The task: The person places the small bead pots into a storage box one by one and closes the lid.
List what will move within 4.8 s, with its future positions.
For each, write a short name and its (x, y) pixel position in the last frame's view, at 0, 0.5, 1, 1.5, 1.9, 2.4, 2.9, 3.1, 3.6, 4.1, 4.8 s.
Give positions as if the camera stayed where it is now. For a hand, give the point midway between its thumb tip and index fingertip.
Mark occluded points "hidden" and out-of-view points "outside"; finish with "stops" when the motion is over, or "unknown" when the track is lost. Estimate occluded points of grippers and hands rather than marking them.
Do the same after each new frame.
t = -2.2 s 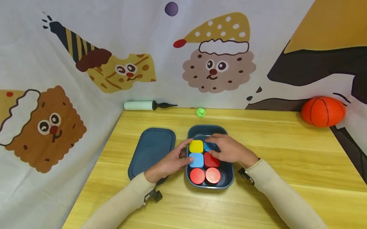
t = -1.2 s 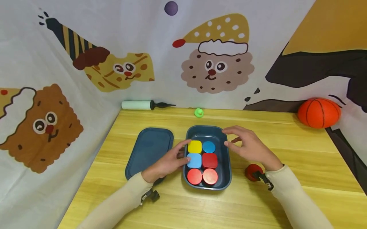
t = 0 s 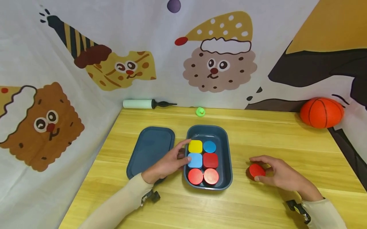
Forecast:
round red bead pot: (256, 171) (256, 171) (252, 161) (244, 147) (235, 137) (216, 130) (202, 130) (200, 132) stops
right hand: (253, 171) (253, 172) (249, 160) (242, 147) (232, 137) (213, 130) (201, 130) (199, 132) (199, 137) (202, 136) (201, 140)

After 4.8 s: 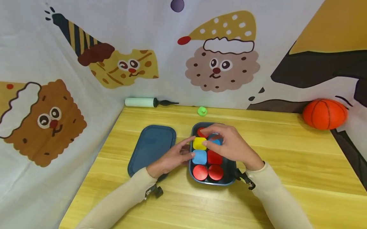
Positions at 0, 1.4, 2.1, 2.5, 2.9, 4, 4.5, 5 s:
dark blue storage box lid: (152, 149) (152, 149) (152, 152) (150, 151) (148, 147) (184, 143) (201, 133) (209, 120)
left hand: (196, 146) (133, 152) (131, 156) (128, 157) (126, 153) (160, 148) (175, 141) (182, 130)
right hand: (202, 140) (165, 154) (170, 156) (169, 157) (168, 154) (210, 129) (225, 121) (235, 118)

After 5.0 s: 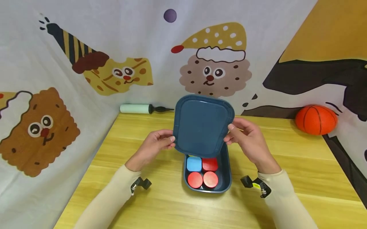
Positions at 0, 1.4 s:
dark blue storage box lid: (202, 126) (207, 157)
left hand: (176, 137) (186, 140)
right hand: (228, 124) (227, 150)

